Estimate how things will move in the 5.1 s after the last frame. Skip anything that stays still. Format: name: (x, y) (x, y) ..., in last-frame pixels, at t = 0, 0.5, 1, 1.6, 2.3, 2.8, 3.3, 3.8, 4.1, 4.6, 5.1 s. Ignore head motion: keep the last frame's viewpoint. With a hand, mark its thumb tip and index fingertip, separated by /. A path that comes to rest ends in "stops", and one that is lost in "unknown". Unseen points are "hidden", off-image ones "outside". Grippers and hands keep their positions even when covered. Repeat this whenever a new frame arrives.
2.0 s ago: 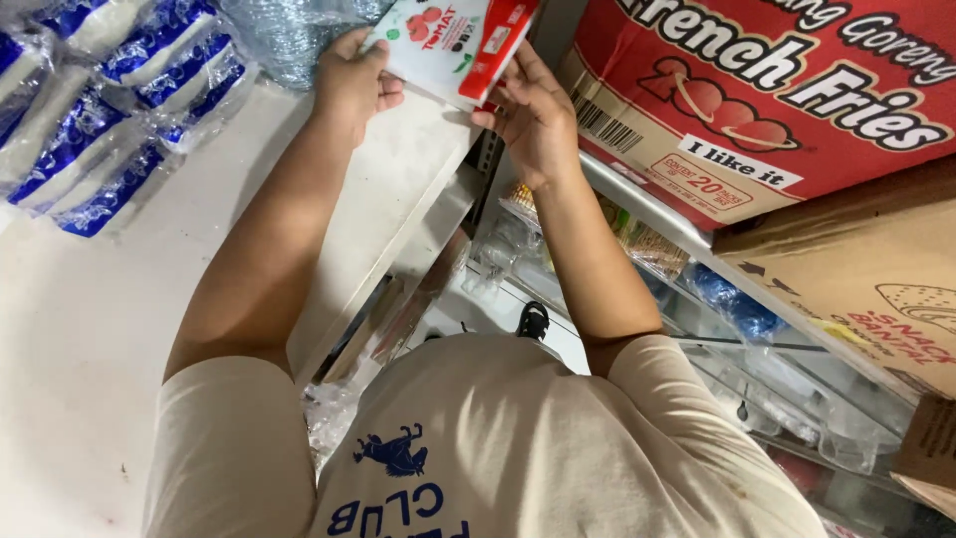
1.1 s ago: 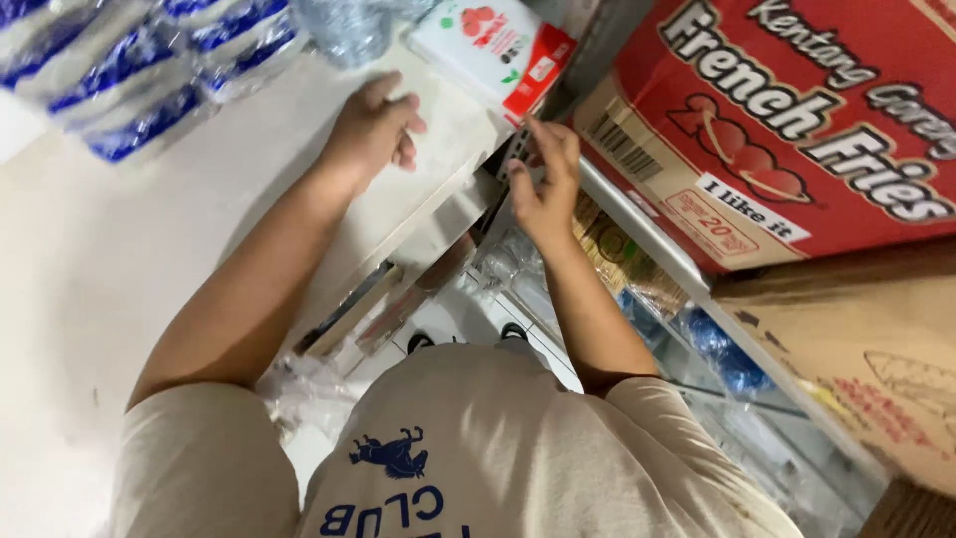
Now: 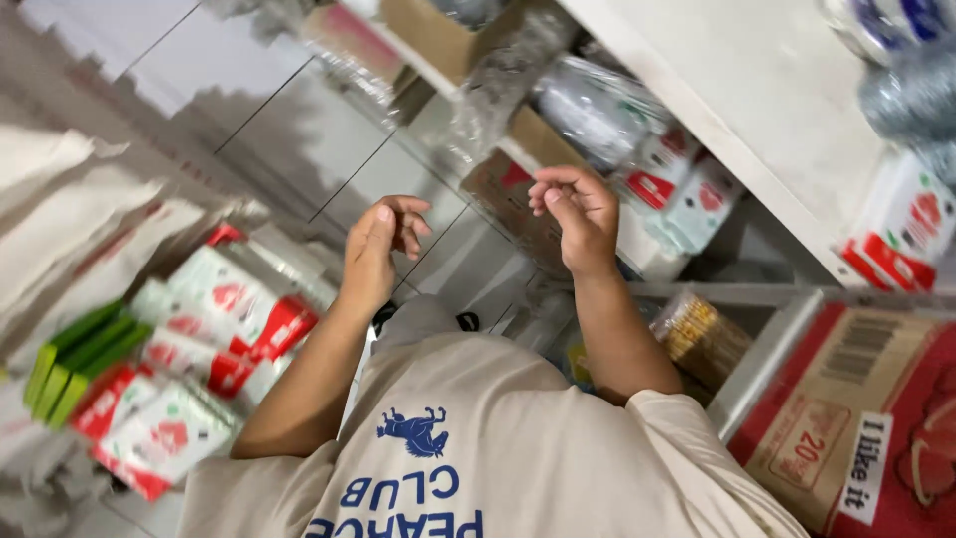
white and red Tomat plastic bag pack: (164, 438) (164, 438) (160, 440) (86, 477) outside outside (1, 447) (67, 415) (228, 319) (413, 190) (712, 169)
left hand: (381, 206)/(424, 207) (206, 338)/(221, 330) (129, 471)/(130, 467) outside/(67, 482) outside outside (208, 420)/(101, 362) (240, 402)/(164, 335) (225, 308)/(271, 276) (366, 182)/(382, 160) (651, 113)/(657, 100)
right hand: (552, 192)/(542, 177) (279, 292)/(263, 289) (193, 413)/(195, 405) (107, 414)/(81, 396) outside (88, 533)/outside (96, 399)/(69, 326) (201, 357)/(149, 301) (245, 332)/(260, 252) (477, 251)/(472, 220) (722, 249)/(716, 216)

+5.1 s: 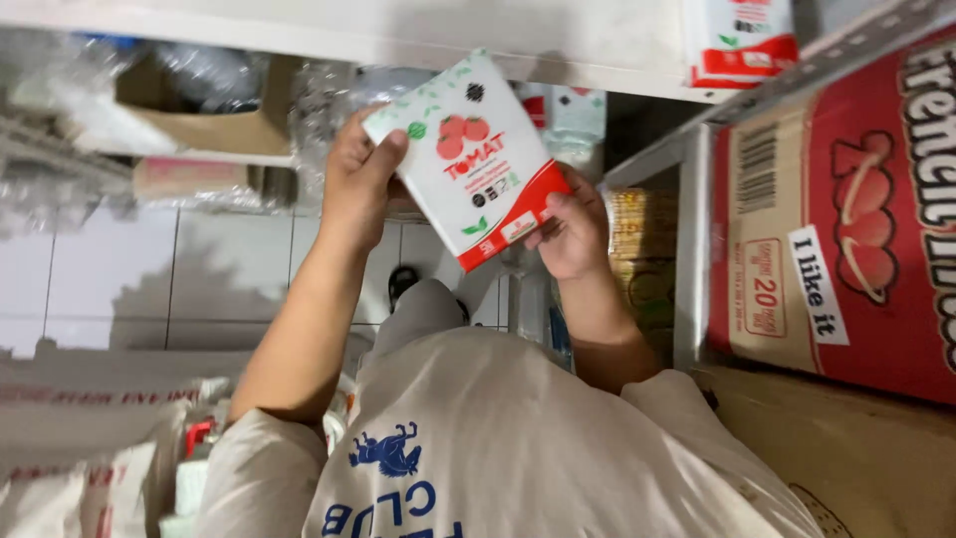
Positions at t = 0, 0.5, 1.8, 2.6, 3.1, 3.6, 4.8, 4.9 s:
white and red Tomat plastic bag pack: (469, 160) (701, 15) (738, 17) (735, 25) stops
left hand: (400, 129)/(401, 106) outside outside (360, 312)/(350, 275) (285, 486)/(291, 464) outside outside outside
right hand: (557, 193)/(536, 162) (751, 88)/(789, 38) (700, 68)/(743, 46) (366, 258)/(344, 238) (265, 473)/(242, 481) outside outside outside

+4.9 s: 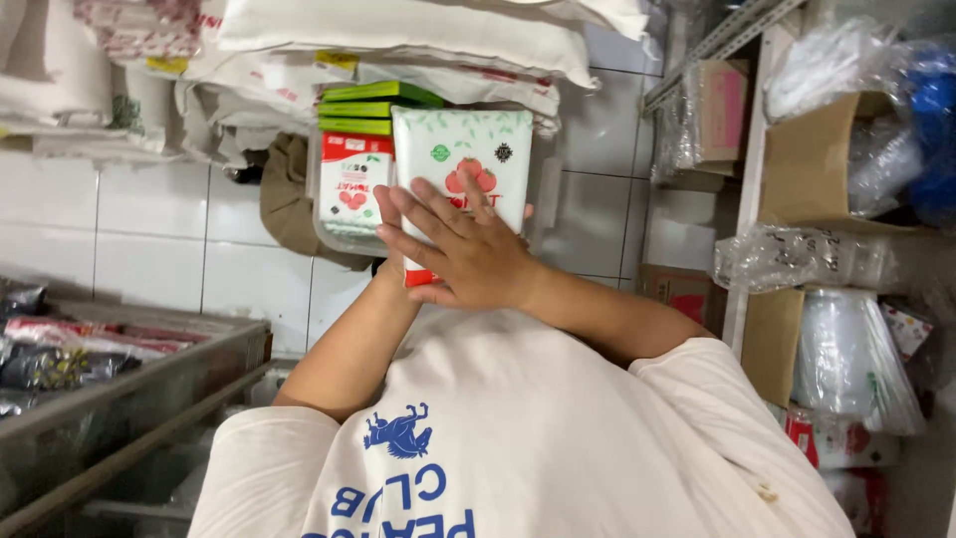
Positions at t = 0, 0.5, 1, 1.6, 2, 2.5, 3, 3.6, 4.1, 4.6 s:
white and red Tomat plastic bag pack: (460, 187) (516, 187) (564, 170) (560, 185) (589, 197) (615, 209) (795, 350) outside outside outside
left hand: (367, 186)/(453, 150) (439, 187)/(515, 161) (639, 287)/(639, 189) (640, 269)/(640, 173) (572, 215)/(570, 150) (592, 194)/(618, 182) (815, 278)/(832, 261) outside outside outside
right hand: (412, 278)/(388, 220) (467, 254)/(474, 174) (611, 197)/(545, 137) (650, 200)/(571, 140) (587, 232)/(593, 152) (634, 287)/(700, 228) (836, 460)/(863, 422) outside outside outside

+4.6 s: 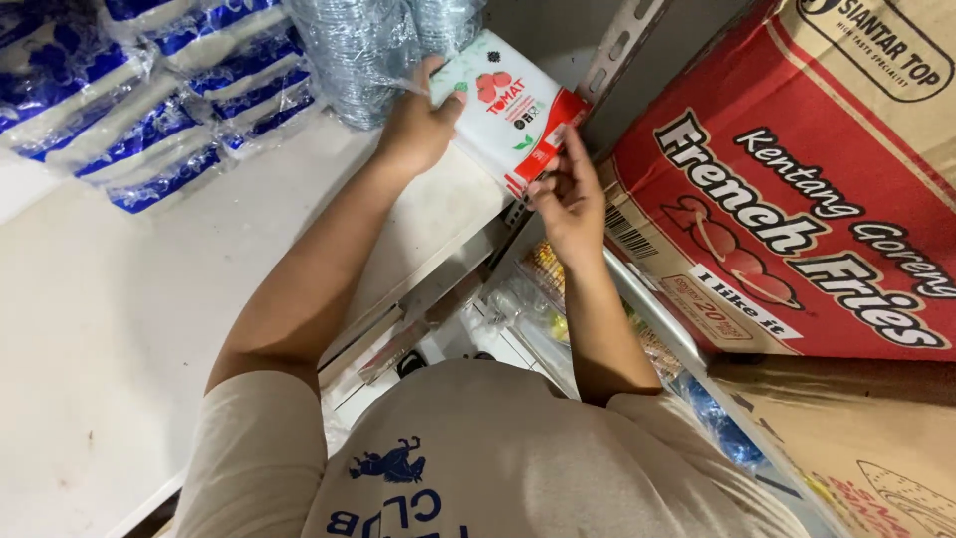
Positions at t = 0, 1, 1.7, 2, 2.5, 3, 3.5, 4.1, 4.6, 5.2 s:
left hand: (460, 89)/(435, 53) (388, 257)/(392, 229) outside outside outside outside outside outside outside outside
right hand: (534, 187)/(571, 128) (514, 237)/(514, 207) (393, 530)/(375, 532) outside outside outside outside outside outside outside

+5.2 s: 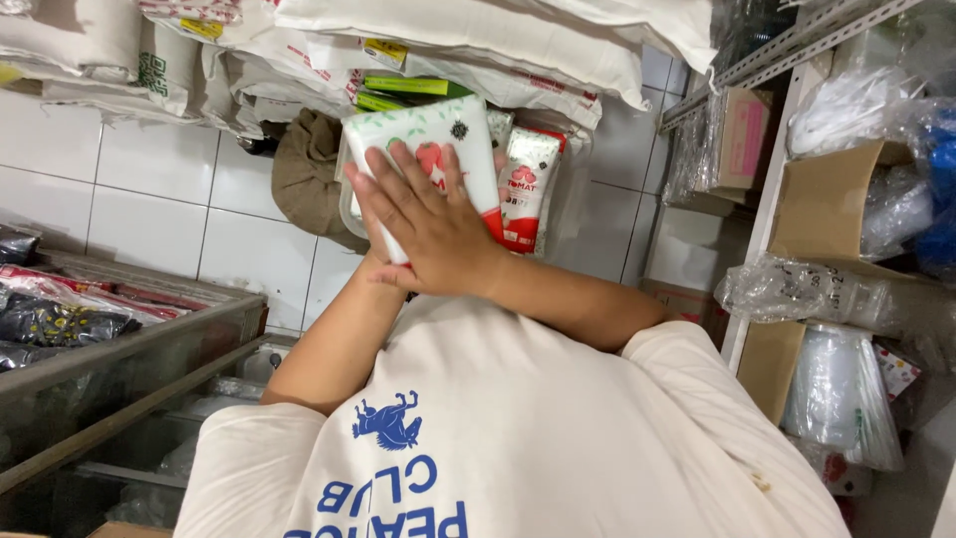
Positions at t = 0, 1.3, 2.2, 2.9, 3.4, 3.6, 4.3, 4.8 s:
white and red Tomat plastic bag pack: (426, 179) (484, 153) (532, 167) (841, 366) outside outside outside outside
left hand: (339, 170)/(399, 133) (576, 227)/(577, 126) (500, 111)/(526, 118) (803, 297)/(804, 322) outside outside outside outside
right hand: (372, 271)/(371, 170) (598, 171)/(512, 100) (540, 248)/(548, 214) (899, 462)/(921, 399) outside outside outside outside

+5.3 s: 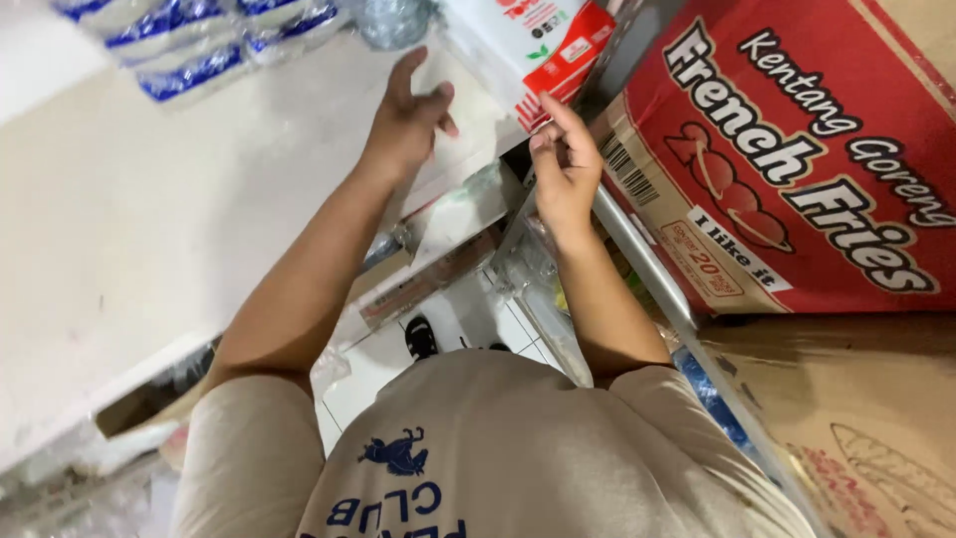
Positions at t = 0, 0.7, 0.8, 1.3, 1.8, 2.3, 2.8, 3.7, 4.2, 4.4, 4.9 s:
left hand: (446, 93)/(420, 57) (342, 495)/(330, 471) outside/(318, 529) outside outside outside outside outside outside outside outside
right hand: (538, 142)/(547, 101) (381, 408)/(364, 410) (363, 466)/(346, 472) outside outside outside outside outside outside outside outside

